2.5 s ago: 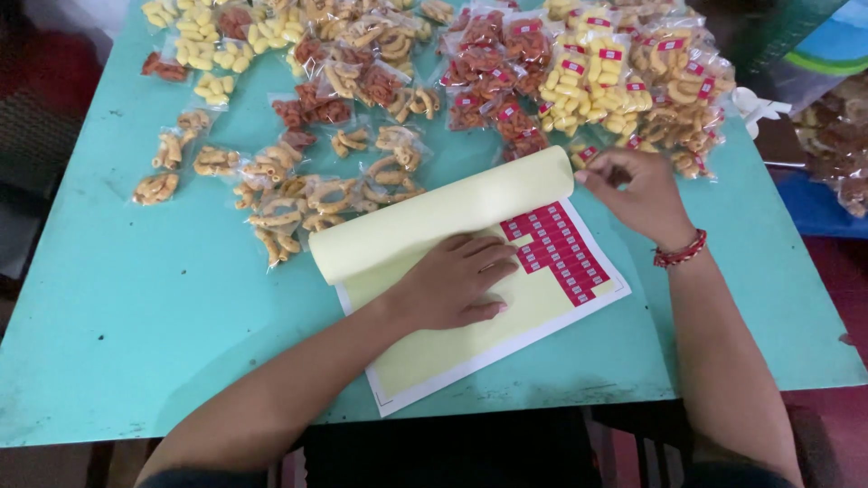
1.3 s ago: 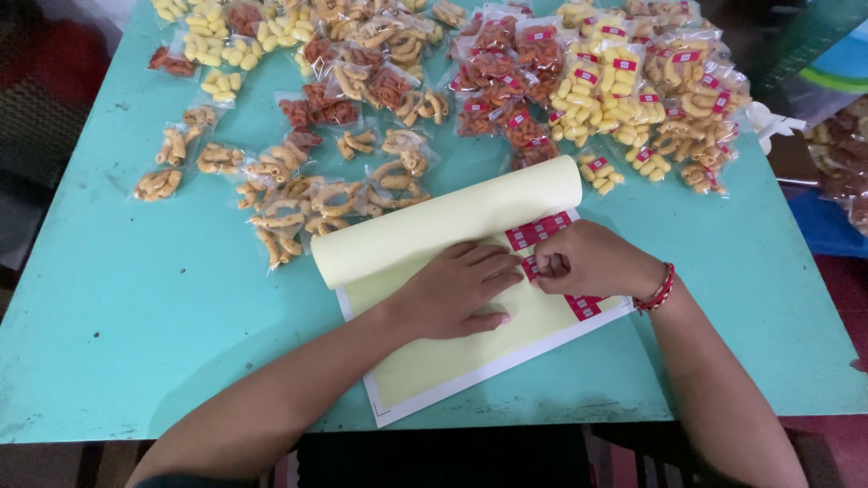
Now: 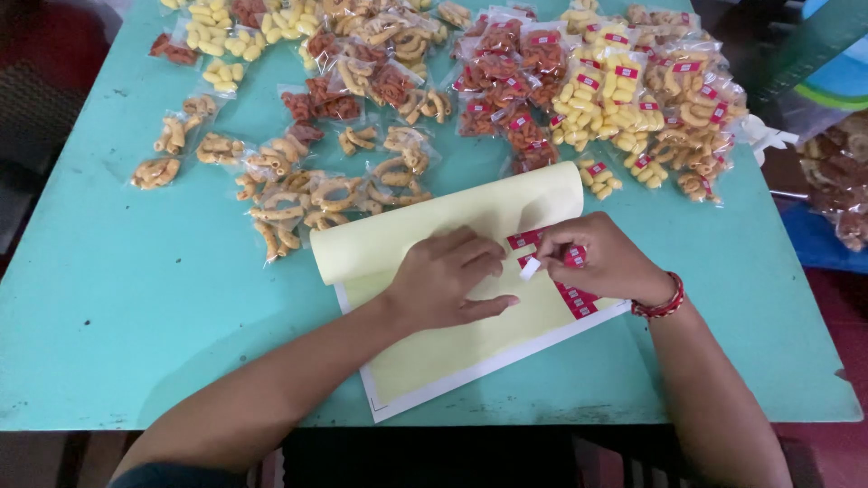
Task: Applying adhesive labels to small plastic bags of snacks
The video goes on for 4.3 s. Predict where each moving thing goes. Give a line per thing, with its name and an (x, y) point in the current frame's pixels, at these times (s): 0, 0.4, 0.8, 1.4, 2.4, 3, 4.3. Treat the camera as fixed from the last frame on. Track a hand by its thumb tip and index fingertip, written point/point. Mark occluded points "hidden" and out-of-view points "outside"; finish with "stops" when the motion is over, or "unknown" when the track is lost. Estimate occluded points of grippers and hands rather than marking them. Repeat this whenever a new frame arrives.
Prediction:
red adhesive label: (530, 268) (496, 266) (496, 263) (503, 267) (507, 275) (501, 237) (553, 143)
small clear bag of yellow snacks: (222, 76) (222, 76) (222, 76) (222, 76) (222, 76) (222, 76) (494, 234)
left hand: (517, 302)/(495, 275) (505, 265)/(490, 249) (505, 258)/(499, 249) (509, 267)/(509, 254) (511, 272)/(511, 264) (345, 58)/(322, 24) (491, 234)/(483, 212)
right hand: (547, 266)/(549, 273) (510, 265)/(510, 275) (515, 258)/(514, 271) (507, 261)/(490, 259) (510, 270)/(495, 259) (521, 237)/(518, 242) (527, 250)/(557, 159)

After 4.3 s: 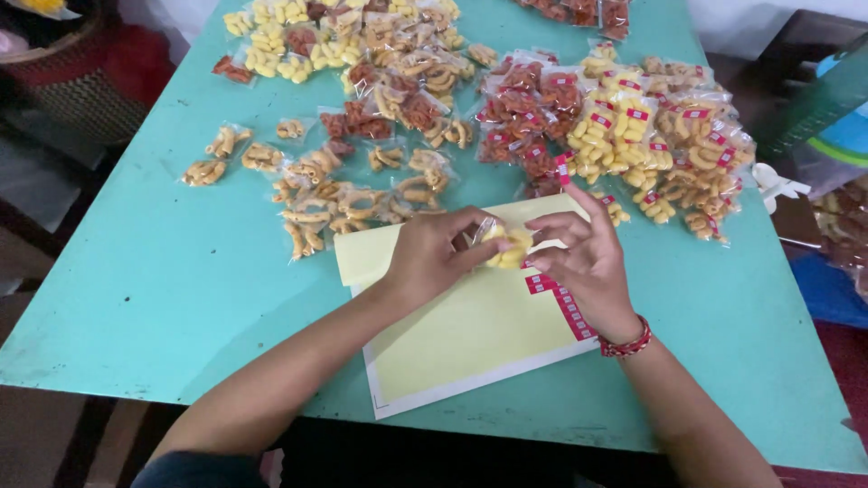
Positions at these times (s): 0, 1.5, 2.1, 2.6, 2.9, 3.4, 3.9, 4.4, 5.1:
red adhesive label: (563, 168) (534, 196) (529, 200) (530, 209) (527, 210) stops
small clear bag of yellow snacks: (503, 245) (504, 256) (500, 270) stops
left hand: (500, 246)/(494, 226) (497, 259)/(501, 247) (504, 276)/(498, 261) (509, 290)/(496, 277) (505, 290)/(496, 279) (507, 291)/(496, 283) (504, 276)/(493, 273) (506, 284)/(495, 272) (506, 292)/(494, 291)
right hand: (533, 264)/(566, 183) (517, 272)/(545, 209) (513, 275)/(538, 208) (521, 274)/(544, 220) (521, 274)/(542, 219) (522, 276)/(541, 222) stops

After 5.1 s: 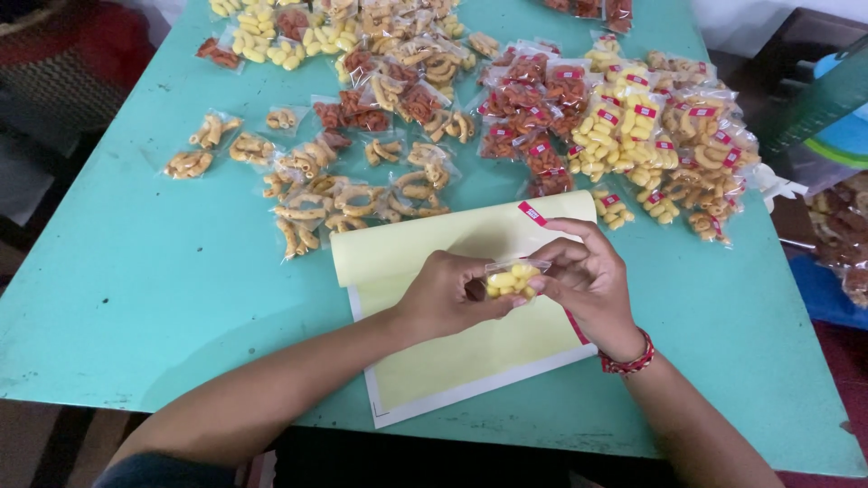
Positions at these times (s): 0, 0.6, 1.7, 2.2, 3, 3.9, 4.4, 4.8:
red adhesive label: (533, 214) (540, 212) (512, 267) stops
left hand: (516, 297)/(503, 296) (513, 290)/(524, 263) (518, 283)/(514, 252) (518, 286)/(515, 251) (526, 303)/(512, 259) (508, 277)/(515, 250) (495, 266)/(517, 250) (496, 267)/(516, 251)
right hand: (530, 282)/(547, 225) (530, 276)/(554, 220) (527, 268)/(528, 270) stops

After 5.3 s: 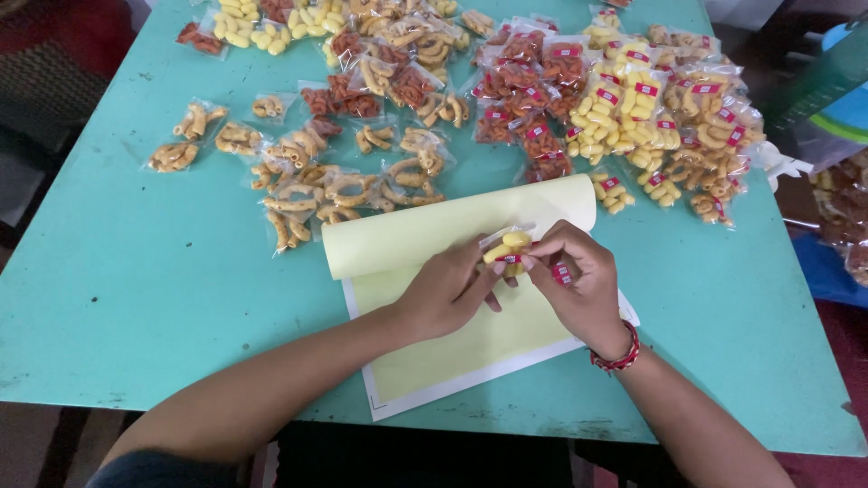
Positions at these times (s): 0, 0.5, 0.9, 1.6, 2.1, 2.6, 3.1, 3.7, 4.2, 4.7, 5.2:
red adhesive label: (509, 259) (512, 264) (516, 264) (514, 264) (511, 264) (512, 264) (514, 264) (511, 268) (517, 275) stops
small clear bag of yellow snacks: (507, 252) (508, 253) (510, 254) (510, 253) (508, 253) (508, 254) (508, 255) (508, 255) (511, 274) stops
left hand: (496, 266)/(509, 248) (507, 273)/(507, 251) (506, 278)/(508, 248) (500, 275)/(508, 247) (492, 277)/(507, 245) (499, 274)/(511, 246) (500, 275)/(509, 244) (503, 273)/(507, 250) (510, 279)/(496, 276) (505, 276)/(513, 287) (509, 275)/(494, 285)
right hand: (521, 256)/(525, 257) (526, 255)/(528, 256) (525, 253)/(528, 257) (525, 253)/(528, 257) (520, 257)/(522, 262) (522, 255)/(524, 259) (522, 254)/(526, 259) (519, 256)/(525, 261) (521, 259)/(511, 276) stops

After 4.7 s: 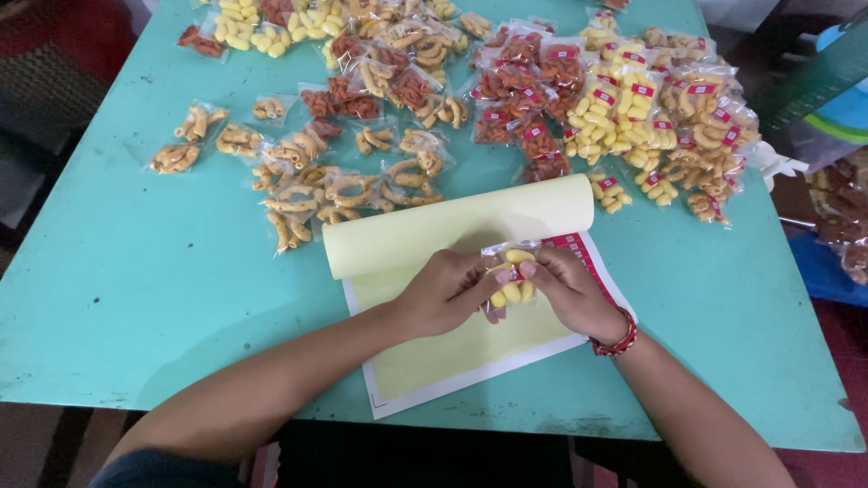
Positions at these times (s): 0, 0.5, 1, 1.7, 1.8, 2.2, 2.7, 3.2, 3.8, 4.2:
small clear bag of yellow snacks: (511, 275) (511, 275) (513, 275) (513, 260) (513, 258) (513, 259) (515, 256) (504, 262) (507, 268) (513, 267)
left hand: (505, 273)/(513, 284) (509, 272)/(493, 283) (507, 279)/(514, 269) (502, 269)/(503, 270) (500, 263)/(500, 266) (498, 269)/(484, 270) (491, 267)/(484, 269) (504, 276)/(491, 263) (502, 271)/(495, 272) (489, 264)/(497, 263)

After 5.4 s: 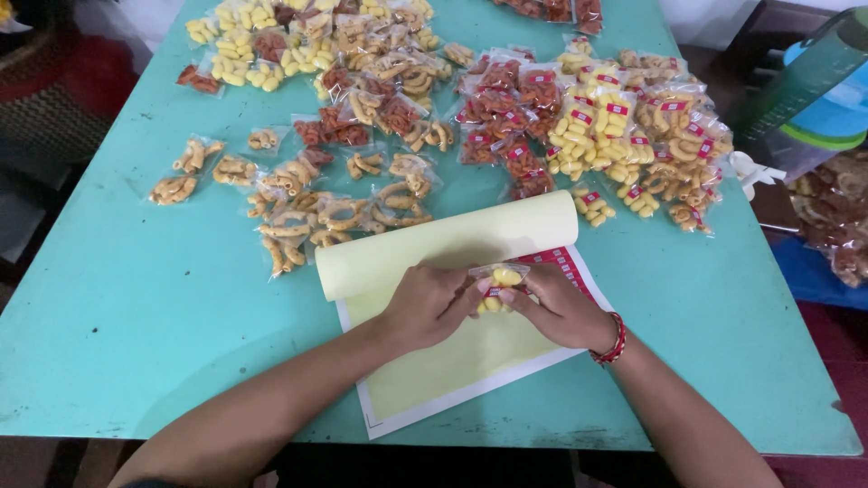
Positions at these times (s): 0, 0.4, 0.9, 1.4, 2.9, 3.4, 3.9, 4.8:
red adhesive label: (494, 291) (492, 290) (495, 289) (498, 289) (628, 191) (601, 189) stops
small clear bag of yellow snacks: (498, 289) (496, 287) (499, 286) (500, 283) (628, 194) (601, 195) stops
left hand: (485, 286)/(483, 292) (483, 282)/(482, 296) (481, 276)/(476, 300) (497, 294)/(469, 303) (506, 341)/(507, 319) (488, 316)/(488, 292) (486, 315)/(491, 273) (487, 316)/(482, 265)
right hand: (501, 282)/(491, 295) (508, 282)/(492, 293) (510, 281)/(489, 289) (508, 277)/(489, 287) (644, 196)/(639, 179) (628, 188)/(633, 179) (604, 202)/(604, 199) (527, 290)/(532, 283)

